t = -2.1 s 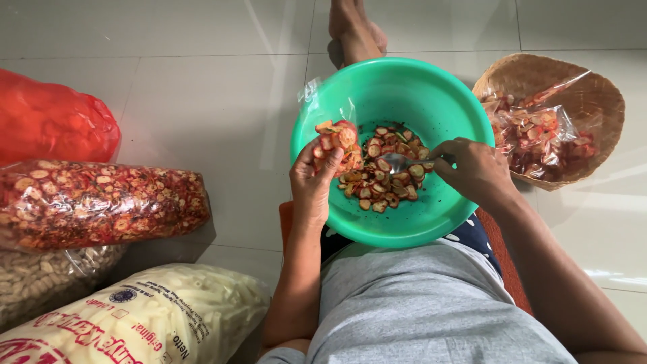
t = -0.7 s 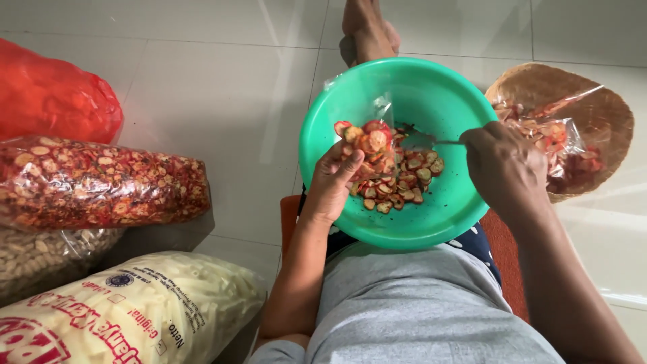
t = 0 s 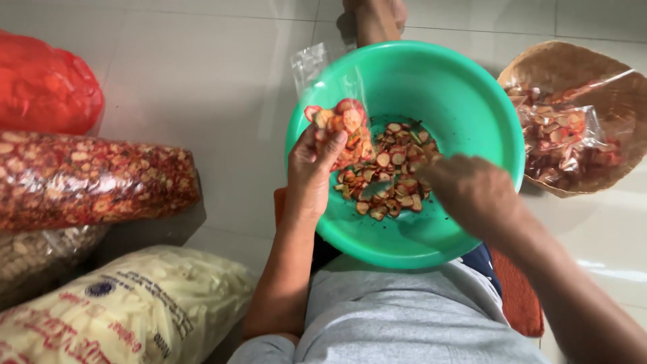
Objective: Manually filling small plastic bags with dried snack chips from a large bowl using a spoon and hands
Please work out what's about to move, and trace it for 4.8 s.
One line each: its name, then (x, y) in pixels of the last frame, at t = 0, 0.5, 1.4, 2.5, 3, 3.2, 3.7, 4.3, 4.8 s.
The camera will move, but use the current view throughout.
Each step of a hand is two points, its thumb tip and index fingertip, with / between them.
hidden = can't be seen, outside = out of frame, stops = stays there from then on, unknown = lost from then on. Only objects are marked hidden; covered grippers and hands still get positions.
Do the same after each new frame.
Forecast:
small clear plastic bag of chips: (340, 121) (359, 120) (343, 126) (352, 126) (354, 127) (371, 137) (377, 137) (358, 128) (343, 119)
metal spoon: (394, 183) (455, 144) (436, 125) (433, 126) (466, 101) (500, 73) (481, 79) (470, 147) (392, 163)
left hand: (343, 136)/(334, 120) (361, 136)/(351, 141) (354, 139)/(344, 133) (363, 139)/(355, 133) (356, 142)/(352, 143) (371, 153)/(371, 144) (376, 160)/(377, 146) (362, 147)/(359, 136) (353, 141)/(343, 130)
right hand: (432, 174)/(430, 180) (482, 155)/(478, 148) (472, 120)/(462, 112) (469, 121)/(457, 115) (537, 98)/(524, 93) (604, 71)/(584, 68) (566, 92)/(561, 83) (499, 127)/(492, 126) (417, 160)/(410, 152)

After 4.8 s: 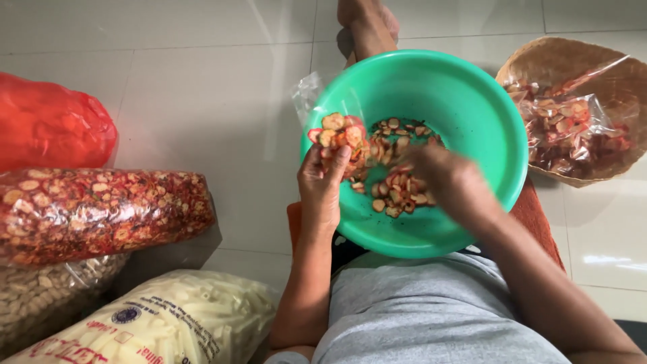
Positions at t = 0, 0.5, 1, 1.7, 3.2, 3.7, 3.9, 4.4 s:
small clear plastic bag of chips: (338, 131) (330, 133) (333, 134) (334, 133) (338, 133) (337, 133) (345, 138) (388, 150)
metal spoon: (389, 169) (379, 151) (455, 162) (460, 139) (444, 177) (429, 186) (427, 190) (502, 91)
left hand: (350, 152)/(340, 142) (340, 150)/(331, 141) (338, 152)/(334, 147) (340, 152)/(332, 161) (344, 154)/(341, 142) (343, 153)/(339, 146) (349, 155)/(346, 144) (386, 176)/(385, 148)
right hand: (413, 164)/(406, 157) (405, 153)/(388, 146) (494, 169)/(488, 158) (500, 131)/(494, 128) (475, 161)/(467, 159) (463, 157)/(451, 163) (464, 155)/(451, 164) (621, 57)/(596, 62)

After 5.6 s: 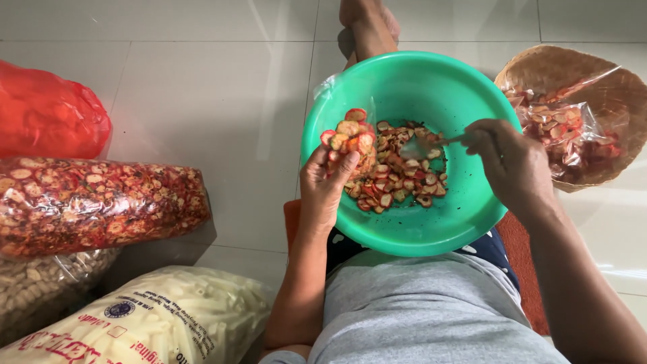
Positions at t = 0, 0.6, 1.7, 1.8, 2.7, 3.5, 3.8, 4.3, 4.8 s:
small clear plastic bag of chips: (350, 134) (343, 130) (342, 130) (340, 130) (363, 141) (400, 160) (398, 158) (397, 156) (349, 136)
metal spoon: (440, 143) (398, 188) (409, 158) (400, 162) (487, 132) (471, 116) (473, 116) (485, 111) (481, 142)
left hand: (353, 157)/(350, 151) (353, 153)/(344, 141) (347, 154)/(343, 147) (345, 154)/(341, 148) (366, 163)/(361, 158) (393, 187)/(396, 170) (390, 184)/(394, 167) (385, 181)/(389, 170) (346, 156)/(347, 148)
right hand: (476, 138)/(473, 132) (437, 192)/(424, 188) (443, 153)/(436, 146) (429, 156)/(423, 148) (554, 127)/(548, 114) (564, 113)/(558, 102) (572, 114)/(566, 103) (586, 114)/(575, 102) (527, 139)/(524, 133)

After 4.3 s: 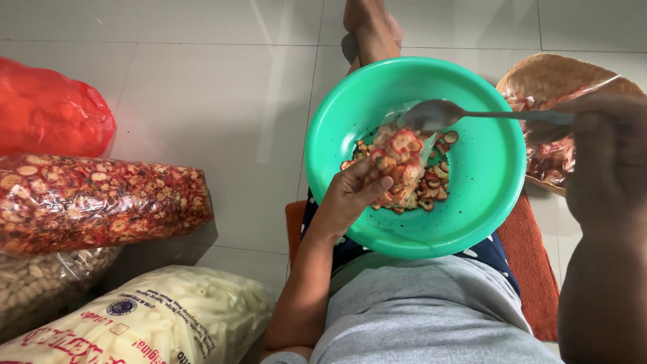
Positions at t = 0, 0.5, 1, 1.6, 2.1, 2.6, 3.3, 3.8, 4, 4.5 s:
small clear plastic bag of chips: (398, 159) (352, 138) (345, 136) (339, 138) (344, 140) (352, 136) stops
metal spoon: (487, 115) (482, 146) (415, 164) (390, 166) (460, 137) (500, 111) (425, 172) (415, 185) (419, 180) (434, 175)
left hand: (386, 183)/(390, 172) (348, 158)/(349, 150) (342, 160)/(336, 143) (338, 161)/(330, 142) (344, 159)/(344, 147) (349, 156)/(348, 139) (354, 160)/(355, 148) stops
right hand: (588, 120)/(577, 108) (528, 144)/(525, 138) (451, 164)/(444, 155) (426, 151)/(411, 148) (534, 118)/(518, 116) (606, 104)/(574, 119) (463, 159)/(452, 157) (453, 164)/(440, 163) (455, 158)/(441, 159) (479, 145)/(465, 147)

